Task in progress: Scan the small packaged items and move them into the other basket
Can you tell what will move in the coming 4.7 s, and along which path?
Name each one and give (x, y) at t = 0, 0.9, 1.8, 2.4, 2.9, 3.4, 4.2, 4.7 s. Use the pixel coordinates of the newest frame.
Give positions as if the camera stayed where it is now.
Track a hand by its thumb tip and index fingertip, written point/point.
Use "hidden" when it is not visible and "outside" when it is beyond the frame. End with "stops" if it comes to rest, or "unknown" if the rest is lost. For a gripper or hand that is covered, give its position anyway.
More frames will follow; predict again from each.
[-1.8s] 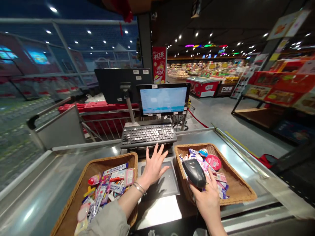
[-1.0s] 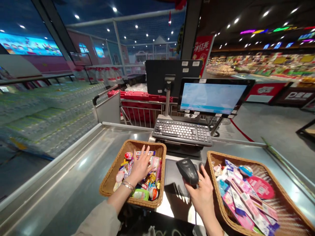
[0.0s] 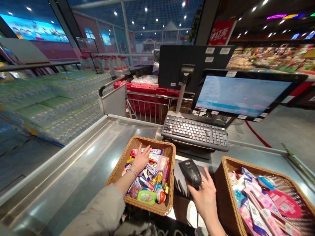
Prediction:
black handheld barcode scanner: (190, 172) (187, 175) (194, 180) (194, 181) (199, 182) (204, 184) (204, 185) (206, 186)
small white box with orange edge: (154, 158) (152, 168) (150, 169) (153, 162) (161, 156) (170, 152) (179, 150) (183, 150)
left hand: (147, 158)/(152, 156) (145, 171)/(146, 172) (148, 178)/(149, 161) (152, 174)/(149, 157) (161, 165)/(157, 149) (171, 163)/(166, 145) (181, 161)/(174, 143) (186, 160)/(180, 142)
right hand: (187, 181)/(190, 175) (185, 184)/(187, 177) (191, 189)/(193, 182) (193, 191)/(194, 182) (198, 192)/(201, 181) (203, 194)/(207, 181) (203, 195)/(204, 183) (208, 198)/(207, 187)

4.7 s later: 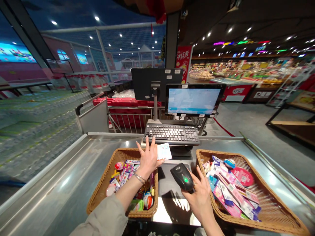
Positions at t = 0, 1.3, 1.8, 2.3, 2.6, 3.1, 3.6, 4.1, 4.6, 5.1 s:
black handheld barcode scanner: (182, 177) (217, 184) (239, 194) (254, 200) (247, 193) (216, 179) (189, 175) (179, 174) (177, 173) (178, 172)
small white box with orange edge: (164, 152) (190, 153) (203, 159) (217, 163) stops
left hand: (165, 159)/(158, 144) (194, 160)/(188, 143) (207, 165)/(205, 148) (217, 162)/(218, 148) (208, 161)/(209, 147) (187, 164)/(188, 149) (165, 168)/(162, 153) (149, 174)/(147, 158) (145, 173)/(145, 158) (148, 164)/(147, 158)
right hand: (184, 186)/(183, 177) (214, 191)/(221, 182) (233, 200)/(239, 192) (247, 204)/(254, 198) (241, 198)/(247, 192) (212, 187)/(216, 181) (186, 183)/(188, 179) (177, 183)/(179, 177) (175, 181)/(177, 175) (175, 179)/(178, 175)

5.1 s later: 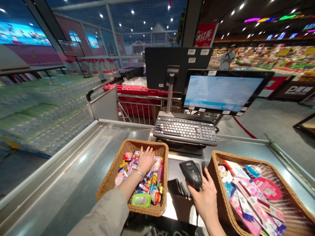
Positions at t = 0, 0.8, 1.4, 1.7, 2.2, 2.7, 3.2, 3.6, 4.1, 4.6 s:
black handheld barcode scanner: (191, 174) (191, 174) (183, 176) (185, 176) (190, 177) (193, 178) (188, 178) (186, 178) (182, 179) (180, 181)
pale pink and white packet: (157, 163) (155, 164) (141, 173) (142, 174) (144, 173) (147, 168) (150, 162) (154, 159) (157, 156) (158, 156)
left hand: (157, 159)/(156, 152) (154, 159)/(150, 154) (135, 171)/(127, 168) (138, 180)/(138, 160) (139, 183)/(143, 165) (143, 177)/(142, 163) (146, 170)/(144, 157) (150, 168)/(147, 154) (153, 165)/(151, 153) (155, 164)/(152, 152)
right hand: (188, 182)/(190, 177) (188, 183)/(190, 177) (181, 186)/(183, 179) (183, 186)/(184, 179) (188, 186)/(191, 176) (191, 188)/(194, 178) (187, 188)/(190, 177) (185, 188)/(186, 179) (182, 191)/(183, 187) (182, 192)/(181, 187)

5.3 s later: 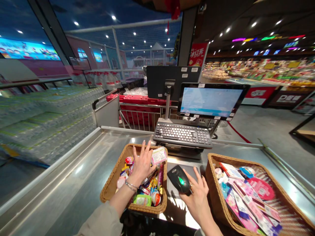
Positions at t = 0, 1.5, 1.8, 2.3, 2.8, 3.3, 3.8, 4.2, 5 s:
black handheld barcode scanner: (179, 180) (210, 188) (225, 195) (273, 214) (301, 226) (238, 188) (208, 179) (188, 173) (179, 172)
pale pink and white packet: (158, 155) (189, 160) (201, 164) (224, 173) (272, 213) stops
left hand: (156, 163)/(153, 152) (182, 166)/(182, 151) (192, 170)/(194, 154) (211, 177)/(218, 162) (235, 183)/(241, 164) (203, 173)/(205, 155) (175, 168)/(175, 152) (156, 168)/(155, 155) (138, 173)/(136, 170)
right hand: (182, 190)/(178, 182) (210, 199)/(210, 190) (223, 203)/(229, 192) (265, 219)/(271, 214) (286, 227)/(291, 224) (232, 195)/(235, 191) unknown

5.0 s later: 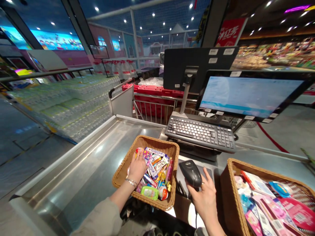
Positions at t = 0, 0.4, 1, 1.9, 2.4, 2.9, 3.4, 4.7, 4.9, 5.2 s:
black handheld barcode scanner: (190, 173) (193, 173) (193, 174) (195, 176) (199, 178) (199, 178) (198, 178) (201, 181) (202, 182) (206, 184)
long blue and white candy pack: (156, 152) (156, 152) (156, 152) (156, 152) (156, 152) (156, 153) (160, 157) (185, 152) (187, 153) (190, 153)
left hand: (147, 165)/(145, 161) (147, 164)/(147, 158) (159, 161)/(157, 156) (149, 168)/(150, 160) (153, 172)/(155, 163) (153, 169)/(152, 166) (156, 159)/(156, 157) (178, 156)/(177, 151) (180, 156)/(180, 151) (183, 155)/(182, 150)
right hand: (188, 181)/(189, 177) (190, 182)/(191, 176) (191, 183)/(192, 177) (192, 185)/(194, 178) (197, 187)/(198, 180) (197, 187)/(198, 181) (196, 187)/(199, 179) (203, 194)/(201, 184) (205, 195)/(203, 185) (209, 197)/(205, 187)

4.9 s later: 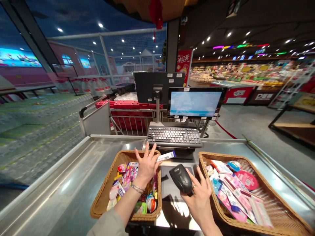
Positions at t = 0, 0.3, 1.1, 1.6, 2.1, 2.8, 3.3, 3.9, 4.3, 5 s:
black handheld barcode scanner: (181, 178) (184, 179) (199, 180) (217, 186) (247, 198) (275, 206) (220, 180) (188, 174) (185, 174) (188, 173)
long blue and white candy pack: (166, 156) (168, 155) (182, 155) (195, 159) (212, 167) (234, 193) stops
left hand: (161, 160)/(160, 156) (163, 160)/(162, 155) (175, 156)/(175, 154) (189, 160)/(188, 156) (207, 165)/(207, 162) (218, 168)/(225, 156) (184, 167)/(184, 153) (150, 170)/(149, 159) (148, 173)/(147, 163) (152, 173)/(151, 167)
right hand: (185, 189)/(182, 181) (188, 189)/(184, 181) (201, 190)/(200, 179) (215, 194)/(222, 183) (241, 204)/(255, 196) (264, 208)/(274, 205) (215, 187)/(219, 184) (185, 181)/(190, 176) (182, 181)/(186, 176) (185, 180)/(190, 175)

